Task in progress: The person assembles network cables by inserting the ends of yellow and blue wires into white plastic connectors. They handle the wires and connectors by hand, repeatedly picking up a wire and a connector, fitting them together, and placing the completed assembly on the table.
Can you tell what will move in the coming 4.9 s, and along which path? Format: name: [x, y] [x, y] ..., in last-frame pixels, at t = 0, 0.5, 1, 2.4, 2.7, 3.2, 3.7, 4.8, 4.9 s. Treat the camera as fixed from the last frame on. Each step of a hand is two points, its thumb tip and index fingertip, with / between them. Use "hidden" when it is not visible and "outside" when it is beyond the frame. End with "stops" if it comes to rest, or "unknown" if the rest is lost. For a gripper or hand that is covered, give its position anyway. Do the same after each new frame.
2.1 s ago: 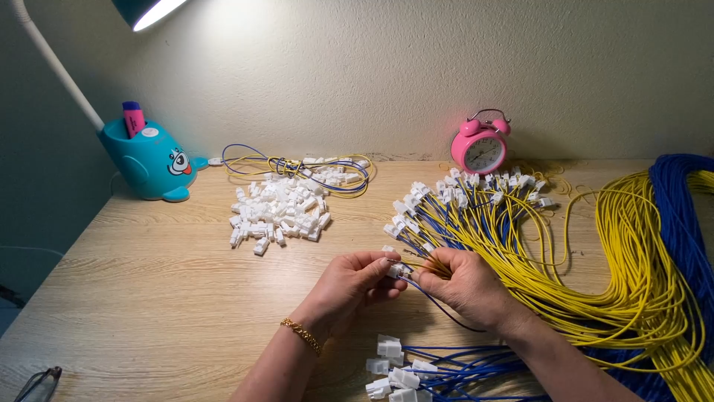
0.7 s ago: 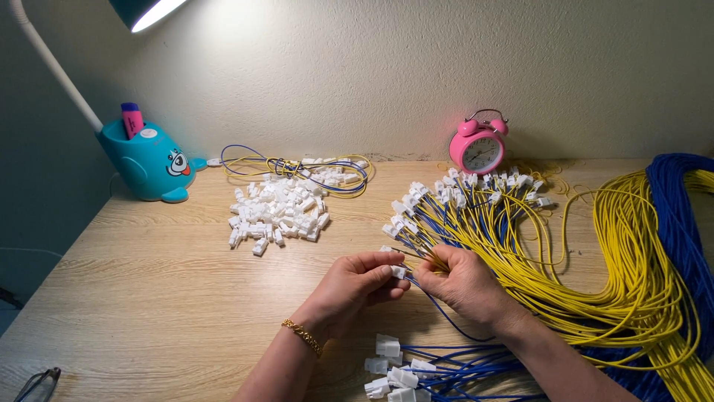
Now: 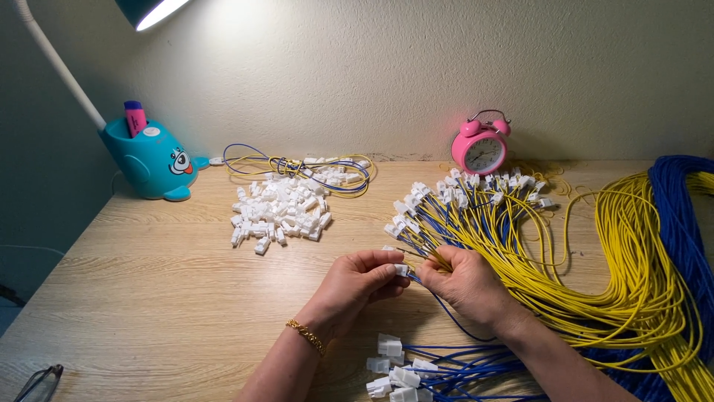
white connector with blue wire: [402, 270] [407, 274] [393, 255] [405, 250] [405, 250] hidden hidden hidden hidden
white connector with blue wire: hidden hidden hidden [399, 312] [398, 274] stops
bunch of yellow wires: [440, 261] [438, 263] [442, 268] [447, 267] [447, 238] [446, 265] [453, 258] [450, 265] [450, 265]
left hand: [396, 268]/[403, 260] [401, 272]/[407, 264] [385, 250]/[387, 239] [397, 317]/[400, 317] [401, 280]/[404, 273] [401, 281]/[403, 264] [395, 272]/[397, 258] stops
right hand: [417, 271]/[430, 280] [415, 270]/[432, 282] [420, 257]/[422, 273] [428, 265]/[431, 274] [432, 240]/[433, 255] [427, 264]/[427, 278] [441, 248]/[437, 264] [425, 272]/[444, 286] [425, 271]/[447, 286]

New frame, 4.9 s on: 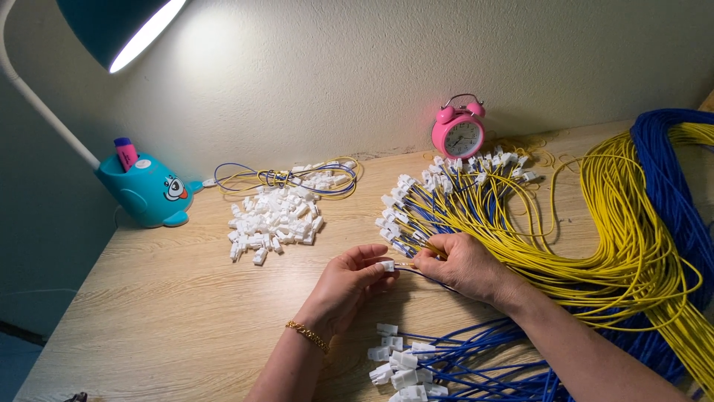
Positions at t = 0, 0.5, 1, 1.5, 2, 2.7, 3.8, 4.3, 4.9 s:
white connector with blue wire: [387, 266] [388, 267] [390, 269] [390, 269] [393, 272] [384, 274] [387, 278] [391, 278] [384, 281]
bunch of yellow wires: [436, 250] [433, 254] [429, 256] [428, 256] [426, 259] [427, 254] [425, 252] [428, 252] [422, 266]
left hand: [384, 266]/[386, 252] [385, 267]/[387, 251] [388, 270]/[388, 253] [389, 269]/[389, 254] [393, 273]/[397, 262] [386, 249]/[387, 239] [381, 248]/[387, 250] [390, 252]/[392, 247] [388, 292]/[380, 278]
right hand: [414, 259]/[435, 271] [414, 263]/[437, 273] [412, 267]/[428, 276] [413, 266]/[426, 276] [409, 264]/[432, 274] [412, 251]/[405, 267] [412, 254]/[414, 262] [411, 255]/[415, 264] [409, 276]/[414, 288]

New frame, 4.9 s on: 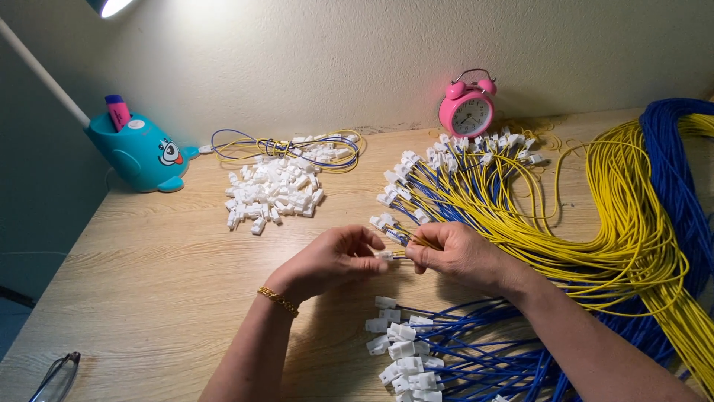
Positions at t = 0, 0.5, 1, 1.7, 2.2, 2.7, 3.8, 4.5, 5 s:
white connector with blue wire: [385, 256] [393, 236] [394, 235] [392, 247] [381, 278] [387, 246] [400, 219] hidden hidden
white connector with blue wire: hidden hidden hidden hidden hidden hidden [392, 331] [387, 246] [399, 247]
bunch of yellow wires: [425, 241] [430, 233] [432, 232] [439, 238] [441, 291] [450, 249] [454, 229] [444, 242] [437, 240]
left hand: [388, 266]/[381, 253] [387, 309]/[388, 299] [407, 325]/[401, 310] [423, 335]/[417, 339] [433, 389]/[445, 395] [378, 264]/[375, 250] [393, 313]/[390, 316] [392, 245]/[392, 241] [397, 234]/[397, 247]
right hand: [411, 251]/[415, 263] [413, 239]/[418, 251] [414, 235]/[417, 248] [422, 244]/[427, 261] [445, 302]/[455, 297] [445, 254]/[454, 256] [445, 233]/[456, 233] [432, 243]/[434, 251] [423, 241]/[424, 249]

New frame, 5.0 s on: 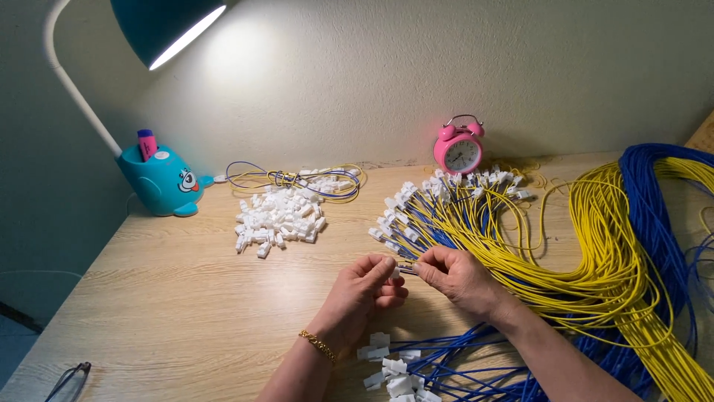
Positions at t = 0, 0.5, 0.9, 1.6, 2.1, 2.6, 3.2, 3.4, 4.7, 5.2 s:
left hand: [392, 259]/[392, 271] [397, 272]/[394, 277] [389, 272]/[392, 262] [394, 276]/[394, 264] [391, 279]/[392, 264] [394, 280]/[393, 262] [395, 281]/[393, 264] [395, 282]/[393, 263] [394, 276]/[393, 266] [412, 271]/[411, 269]
right hand: [416, 266]/[417, 275] [416, 265]/[419, 274] [420, 266]/[424, 274] [419, 272]/[426, 279] [422, 269]/[431, 280] [419, 272]/[431, 283] [416, 278]/[426, 285] [416, 279]/[427, 285] [415, 270]/[419, 281] [410, 276]/[417, 295]

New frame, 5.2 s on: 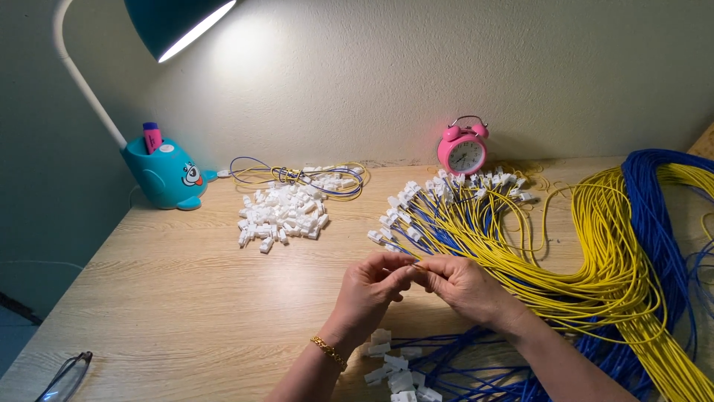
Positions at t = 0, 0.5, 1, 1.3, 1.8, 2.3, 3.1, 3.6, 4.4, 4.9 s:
white connector with blue wire: [399, 275] [394, 271] [394, 267] [384, 266] [384, 269] [380, 269] hidden hidden hidden hidden
white connector with blue wire: hidden [378, 347] [378, 347] [378, 347] [381, 348] [387, 293] [388, 268] [388, 268] [392, 270] [396, 273]
left hand: [415, 269]/[414, 267] [402, 267]/[400, 266] [399, 268]/[397, 263] [383, 314]/[382, 295] [375, 365]/[387, 347] [387, 297]/[390, 296] [387, 268]/[393, 265] [385, 269]/[393, 263] [390, 269]/[396, 265] [394, 274]/[401, 269]
right hand: [413, 273]/[420, 293] [418, 266]/[419, 270] [420, 274]/[422, 277] [421, 268]/[423, 277] [422, 272]/[425, 280] [423, 268]/[425, 280] [425, 271]/[432, 281] [424, 269]/[436, 280] [418, 273]/[420, 278] [414, 275]/[420, 284]

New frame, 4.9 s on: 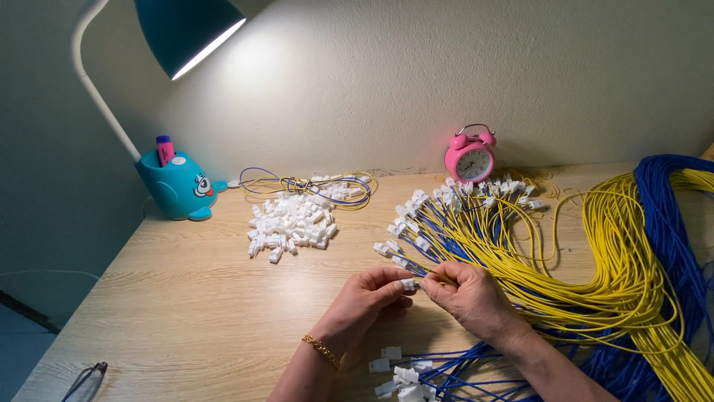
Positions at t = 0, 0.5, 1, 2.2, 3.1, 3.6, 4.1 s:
white connector with blue wire: [408, 285] [399, 272] [401, 264] stops
white connector with blue wire: [392, 353] [392, 353] [392, 353] [392, 284] [395, 286] [397, 281] [402, 282]
bunch of yellow wires: [441, 277] [457, 269] [432, 279] [441, 271] [434, 285] [439, 278] [438, 280]
left hand: [405, 283]/[413, 279] [397, 274]/[402, 264] [383, 301]/[383, 277] [399, 290]/[402, 275] [407, 283]/[407, 287] [397, 282]/[403, 270] [399, 284]/[405, 273]
right hand: [426, 285]/[431, 294] [449, 244]/[441, 248] [418, 279]/[425, 295] [430, 274]/[432, 273] [421, 285]/[426, 292] [427, 279]/[426, 284] [427, 281]/[431, 292]

